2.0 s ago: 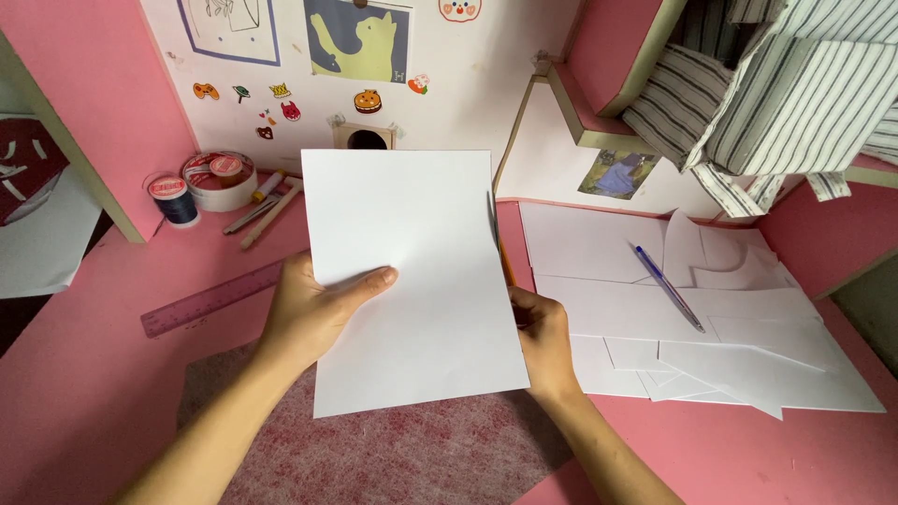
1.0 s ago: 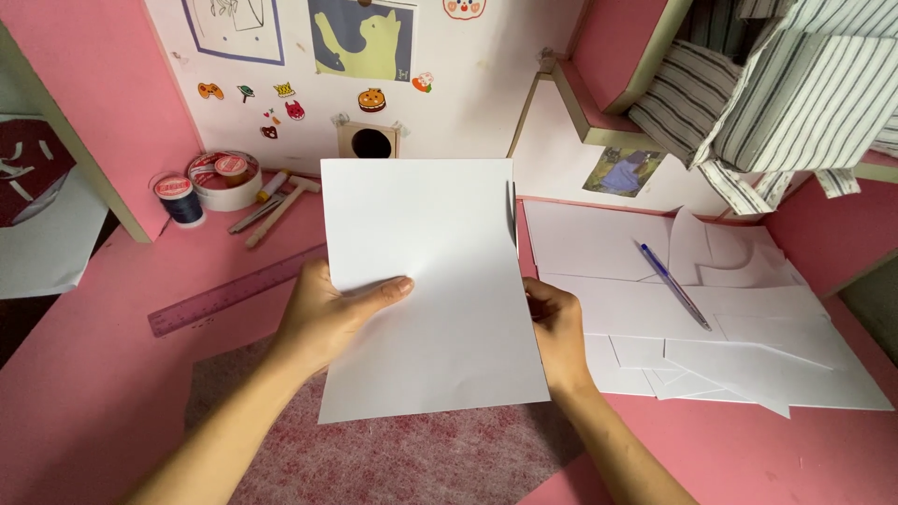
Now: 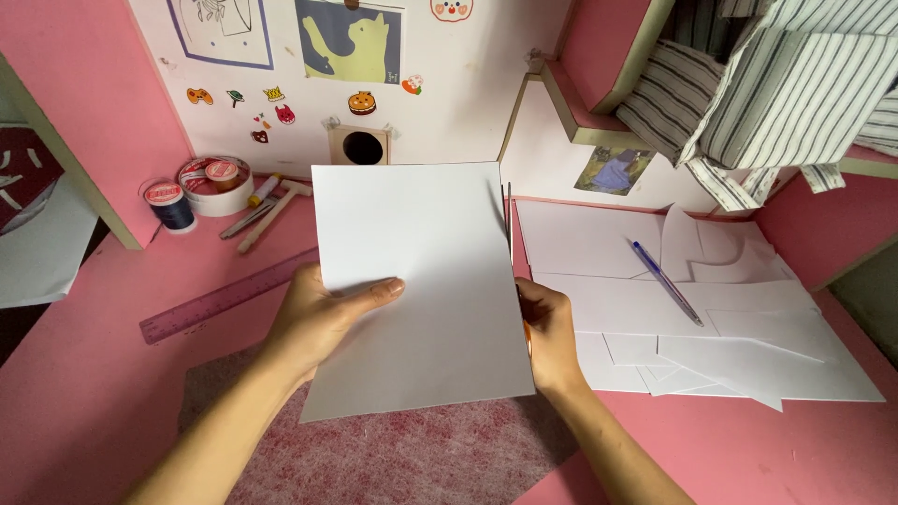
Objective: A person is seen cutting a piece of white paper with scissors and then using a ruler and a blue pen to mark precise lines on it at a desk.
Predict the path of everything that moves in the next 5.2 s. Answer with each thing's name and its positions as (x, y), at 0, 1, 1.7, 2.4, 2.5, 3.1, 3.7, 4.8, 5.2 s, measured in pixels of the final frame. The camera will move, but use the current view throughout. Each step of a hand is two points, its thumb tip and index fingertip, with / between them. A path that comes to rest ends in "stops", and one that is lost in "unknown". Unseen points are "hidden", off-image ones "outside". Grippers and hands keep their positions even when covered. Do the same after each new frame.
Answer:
white paper sheet: (415, 288) (412, 287) (412, 287) (411, 286) (410, 286) (408, 284) (423, 309) (392, 287) (395, 286)
orange-handled scissors: (514, 261) (507, 259) (506, 260) (506, 263) (505, 263) (504, 262) (527, 271) (563, 275) (571, 280)
left hand: (414, 290)/(398, 271) (414, 289)/(395, 270) (412, 289)/(395, 268) (411, 290)/(392, 270) (412, 289)/(393, 271) (411, 287)/(392, 270) (396, 279)/(392, 268) (365, 262)/(313, 191) (369, 258)/(312, 188)
right hand: (491, 295)/(487, 313) (492, 298)/(487, 319) (485, 299)/(481, 319) (480, 301)/(480, 320) (480, 301)/(480, 319) (476, 296)/(477, 318) (490, 298)/(499, 294) (573, 302)/(584, 287) (539, 284)/(538, 269)

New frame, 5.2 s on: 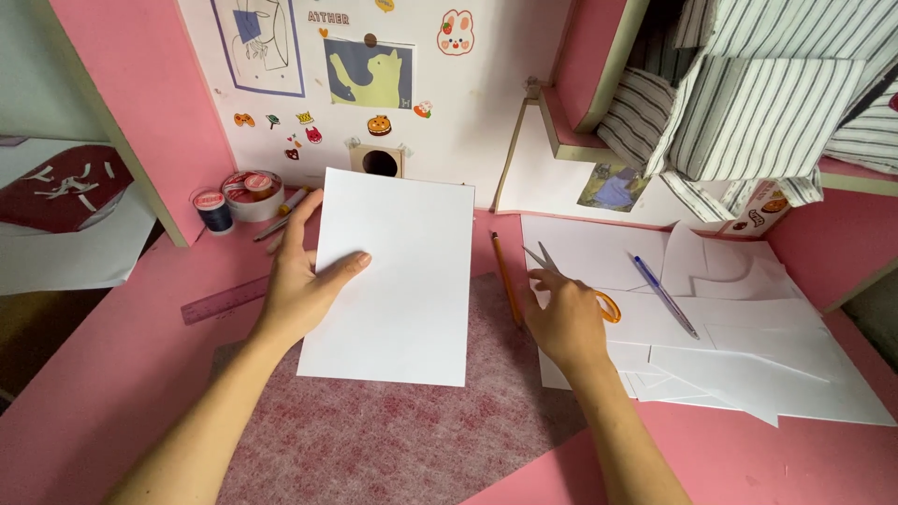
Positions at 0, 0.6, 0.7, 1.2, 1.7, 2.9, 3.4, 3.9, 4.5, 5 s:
white paper sheet: (393, 281) (382, 259) (381, 257) (382, 257) (377, 254) (380, 255) (383, 256) (394, 252) (322, 184) (322, 183)
orange-handled scissors: (564, 288) (567, 278) (566, 277) (573, 298) (594, 305) (578, 293) (510, 274) (522, 269) (488, 290) (488, 291)
left hand: (370, 254)/(326, 194) (367, 252)/(330, 213) (366, 252)/(326, 211) (365, 251)/(324, 213) (359, 242)/(319, 208) (359, 240)/(323, 215) (365, 244)/(330, 216) (391, 288)/(369, 251) (343, 231)/(318, 214) (338, 229)/(314, 213)
right hand: (533, 290)/(534, 277) (573, 310)/(579, 274) (570, 309)/(568, 271) (551, 318)/(562, 279) (595, 324)/(603, 311) (591, 316)/(595, 287) (477, 303)/(475, 284) (477, 305)/(491, 274) (470, 308)/(462, 301) (468, 319)/(465, 293)

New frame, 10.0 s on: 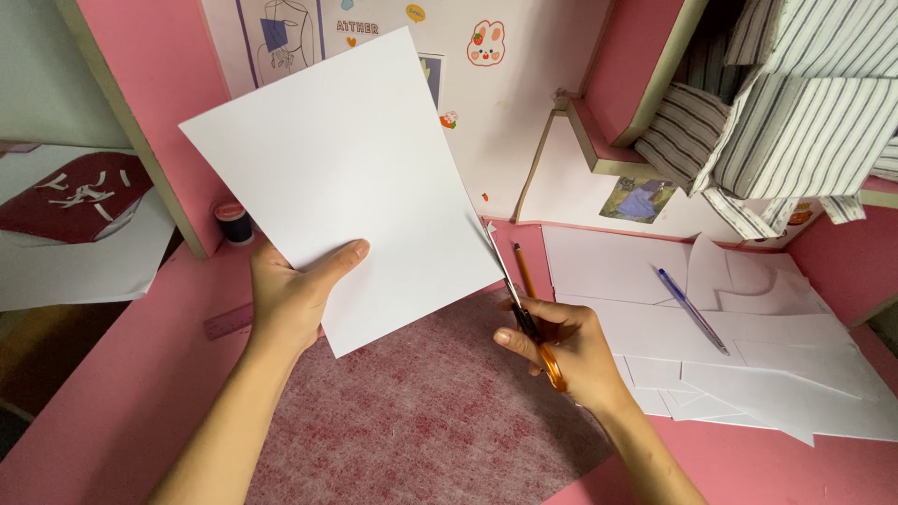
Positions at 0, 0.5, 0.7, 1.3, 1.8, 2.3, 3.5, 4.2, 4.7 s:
white paper sheet: (355, 195) (354, 194) (359, 198) (362, 199) (361, 200) (363, 203) (377, 213) stops
left hand: (375, 244)/(346, 226) (372, 243)/(346, 227) (374, 246)/(350, 230) (380, 245)/(353, 236) (378, 244)/(352, 236) (381, 246)/(357, 238) (388, 253)/(365, 239) stops

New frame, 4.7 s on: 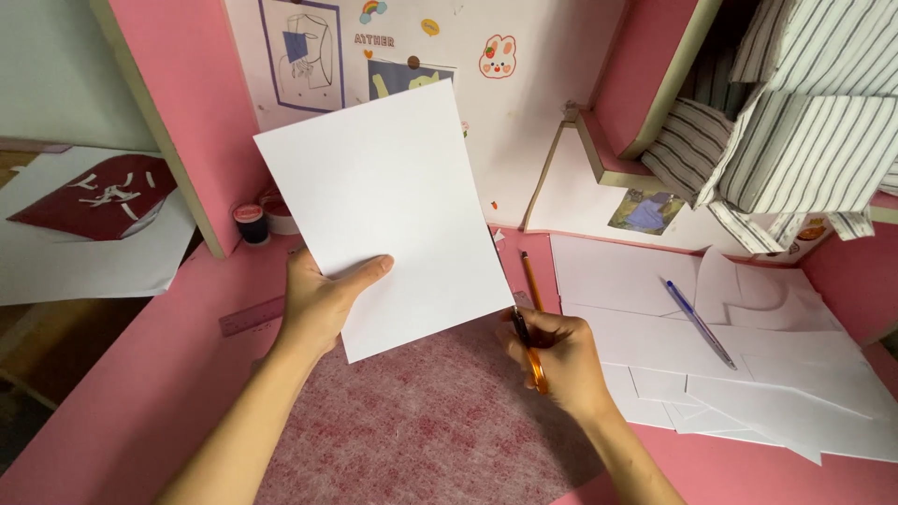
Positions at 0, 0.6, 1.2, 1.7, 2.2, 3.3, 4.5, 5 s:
white paper sheet: (391, 222) (522, 291) (584, 327) (592, 304) (587, 295) (465, 384) (360, 396) (365, 397)
orange-handled scissors: (516, 314) (607, 284) (617, 307) (621, 309) (622, 314) (527, 319) (596, 309) (595, 312)
long white paper strip: hidden (461, 264) (449, 253) stops
left hand: (401, 257)/(380, 246) (432, 316)/(490, 318) (471, 305)/(485, 296) (455, 327)/(463, 319) (388, 346)/(408, 320) (388, 283)/(413, 271) (341, 320)/(354, 294) (344, 320)/(354, 297)
right hand: (500, 344)/(499, 315) (570, 302)/(565, 293) (598, 317)/(598, 322) (603, 308)/(596, 310) (602, 309)/(597, 311) (492, 345)/(511, 323) (553, 318)/(559, 298) (508, 334)/(516, 307)

